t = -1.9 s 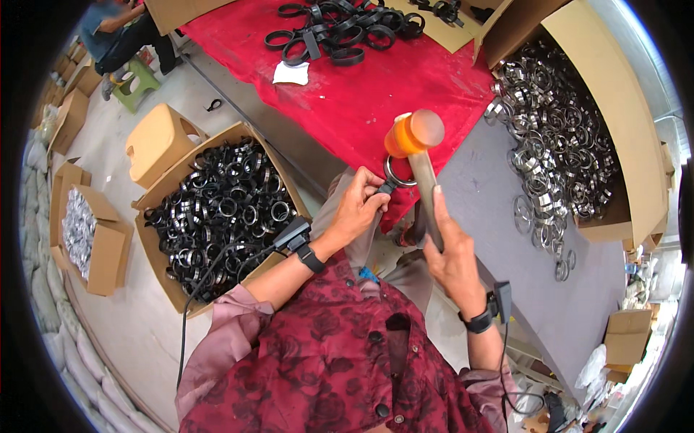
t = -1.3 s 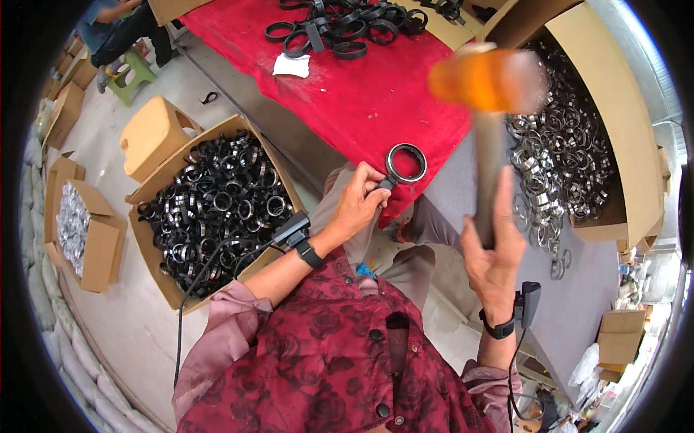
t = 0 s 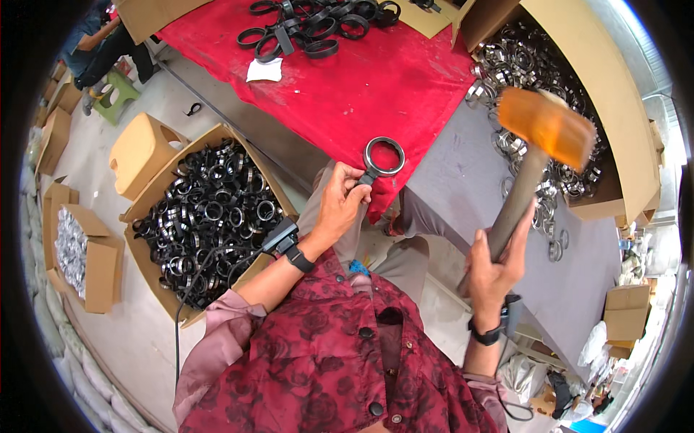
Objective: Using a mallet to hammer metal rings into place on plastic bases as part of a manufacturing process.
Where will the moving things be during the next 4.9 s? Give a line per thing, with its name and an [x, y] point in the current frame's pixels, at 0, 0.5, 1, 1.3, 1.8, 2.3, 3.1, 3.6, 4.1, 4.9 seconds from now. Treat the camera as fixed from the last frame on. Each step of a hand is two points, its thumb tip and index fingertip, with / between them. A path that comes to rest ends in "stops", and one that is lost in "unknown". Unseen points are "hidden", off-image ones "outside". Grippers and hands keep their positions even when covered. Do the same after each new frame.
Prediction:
mallet with orange head: [531, 168] [461, 213] [432, 205] [488, 181] [410, 146] [455, 111] [485, 155] [488, 161] stops
black plastic base with fitted metal ring: [383, 158] [385, 158] [383, 157] [386, 157] [385, 158] [381, 158] [389, 170] [426, 204] [413, 215] [215, 252]
left hand: [367, 186]/[360, 177] [369, 186]/[362, 177] [368, 184]/[362, 174] [371, 186]/[363, 178] [371, 188]/[362, 181] [364, 189]/[358, 181] [375, 203]/[372, 207] [400, 233]/[395, 227] [391, 244]/[368, 239] [212, 245]/[217, 246]
right hand: [471, 242]/[515, 203] [432, 260]/[464, 231] [419, 265]/[440, 230] [436, 238]/[475, 206] [424, 224]/[427, 173] [451, 204]/[470, 147] [479, 200]/[497, 172] [441, 200]/[455, 188] [432, 208]/[438, 198] [429, 187]/[429, 175]

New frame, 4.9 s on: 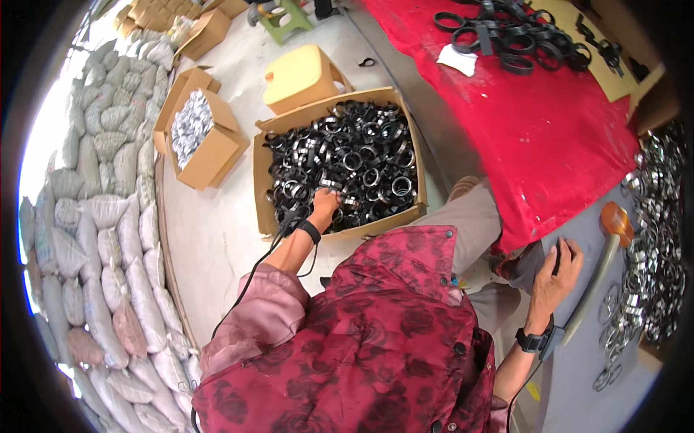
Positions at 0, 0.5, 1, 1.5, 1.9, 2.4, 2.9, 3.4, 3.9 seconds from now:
shiny metal ring: hidden hidden hidden hidden hidden [627, 254] [608, 240] [600, 232] [600, 231]
shiny metal ring: hidden hidden hidden hidden hidden [627, 254] [609, 240] [601, 232] [602, 232]
left hand: [335, 189]/[339, 192] [332, 213]/[336, 214] [360, 196]/[363, 199] [499, 204]/[511, 172] [493, 207]/[519, 186] [493, 206]/[519, 185] [496, 204]/[524, 184] stops
right hand: [556, 250]/[561, 239] [563, 251]/[567, 242] [561, 259]/[565, 247] [546, 252]/[552, 243] [623, 257]/[644, 243] [624, 273]/[631, 265] [601, 264]/[611, 254] [589, 250]/[600, 246] [586, 252]/[596, 247]

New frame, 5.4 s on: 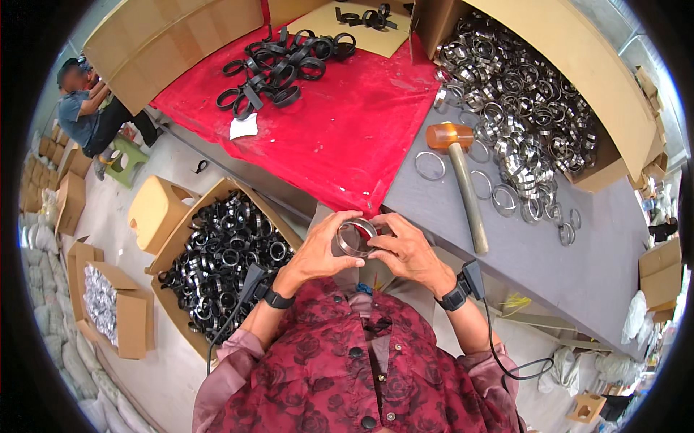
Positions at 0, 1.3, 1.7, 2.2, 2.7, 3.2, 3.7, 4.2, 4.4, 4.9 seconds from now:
shiny metal ring: [355, 236] [347, 215] [348, 216] [347, 217] [347, 210] [349, 195] [351, 190] [358, 203] [365, 212] [370, 206]
shiny metal ring: [357, 235] [347, 213] [348, 214] [347, 216] [348, 209] [350, 193] [352, 189] [359, 199] [366, 209] [381, 205]
left hand: [363, 264]/[359, 210] [361, 235]/[339, 193] [361, 235]/[340, 194] [359, 235]/[340, 194] [358, 228]/[338, 188] [361, 212]/[341, 175] [365, 209]/[342, 168] [369, 216]/[352, 173] [361, 218]/[363, 183] [373, 232]/[363, 181]
right hand: [374, 258]/[373, 241] [406, 221]/[409, 201] [406, 221]/[409, 201] [405, 220]/[409, 201] [413, 216]/[418, 194] [439, 184]/[443, 167] [439, 188]/[438, 186] [381, 203]/[378, 193] [387, 204]/[379, 199] [387, 207]/[380, 208]

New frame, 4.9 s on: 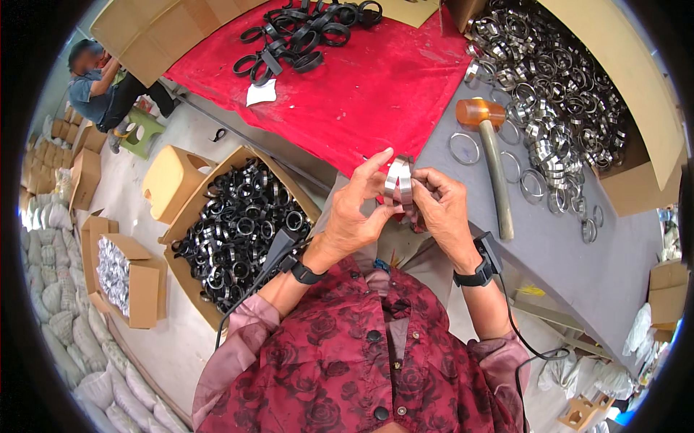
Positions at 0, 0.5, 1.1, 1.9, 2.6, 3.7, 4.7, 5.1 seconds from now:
shiny metal ring: [395, 180] [370, 156] [394, 173] [397, 179] [394, 197] [432, 173] [362, 268] [369, 261]
black plastic ring base: [307, 62] [307, 62] [307, 62] [307, 62] [307, 62] [322, 58] [362, 275] [357, 270]
shiny metal ring: [407, 180] [500, 152] hidden hidden hidden hidden hidden hidden
left hand: [395, 208]/[389, 152] [372, 184]/[356, 130] [383, 191]/[375, 151] [386, 204]/[385, 172] [375, 188]/[379, 188] [328, 70]/[322, 65] [355, 258]/[368, 247] [343, 287]/[353, 267]
right hand: [412, 182]/[405, 182] [490, 170]/[480, 162] [410, 182]/[413, 165] [416, 177]/[397, 181] [388, 228]/[395, 167] [417, 188]/[442, 152] [362, 291]/[366, 245] [362, 279]/[373, 235]

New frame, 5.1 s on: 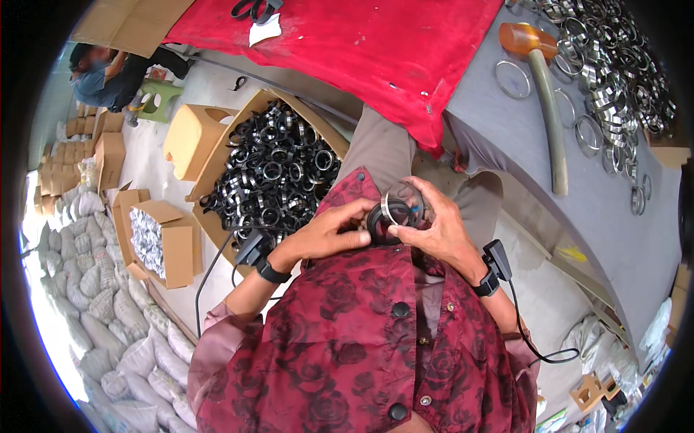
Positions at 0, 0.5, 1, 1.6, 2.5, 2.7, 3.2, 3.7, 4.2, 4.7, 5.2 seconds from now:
mallet with orange head: [543, 84] [543, 84] [543, 84] [543, 84] [543, 84] [543, 84] [543, 84] [542, 82] [568, 58] [496, 96] [478, 37]
shiny metal ring: [401, 209] [394, 190] [387, 201] [383, 210] [384, 196] [386, 185] [396, 176] [404, 90] [413, 81] stops
black plastic ring base: [387, 220] [381, 195] [379, 208] [375, 218] [375, 204] [378, 191] [392, 181] [398, 94] [406, 83] stops
left hand: [371, 240]/[383, 214] [360, 199]/[371, 185] [356, 178]/[372, 179] [356, 178]/[372, 179] [364, 186]/[372, 168] [362, 180]/[370, 159] [375, 174]/[379, 154] [375, 104]/[378, 85] [397, 108]/[386, 87] [400, 121]/[390, 94] [403, 122]/[367, 78]
right hand: [393, 230]/[407, 178] [402, 222]/[411, 160] [393, 232]/[396, 167] [392, 241]/[381, 185] [386, 229]/[393, 160] [397, 198]/[404, 160] [412, 176]/[409, 150] [542, 141]/[560, 114] [554, 133]/[574, 85] [501, 210]/[523, 150] [494, 185]/[518, 107]

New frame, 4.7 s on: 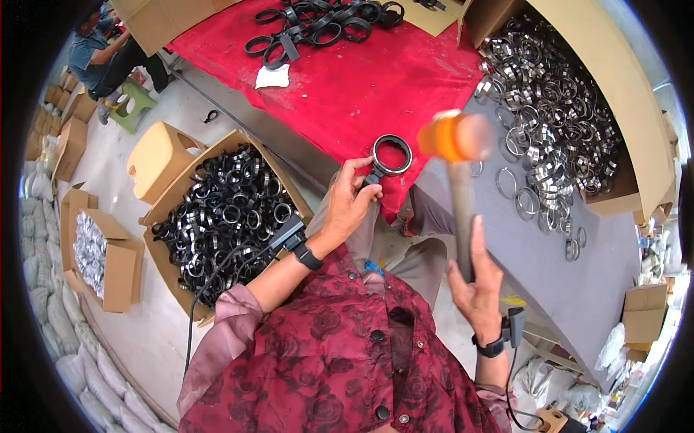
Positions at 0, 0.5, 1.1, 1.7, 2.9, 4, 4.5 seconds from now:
mallet with orange head: [460, 175] [454, 130] [443, 134] [451, 98] [505, 180] [534, 141] [487, 124]
left hand: [374, 187]/[370, 163] [377, 189]/[352, 145] [382, 191]/[360, 146] [381, 191]/[359, 148] [384, 189]/[360, 152] [381, 188]/[365, 147] [374, 183]/[372, 141]
right hand: [455, 263]/[476, 216] [453, 242]/[479, 186] [452, 221]/[468, 165] [460, 215]/[485, 151] [461, 264]/[502, 224] [491, 238]/[528, 194] [471, 224]/[500, 174]

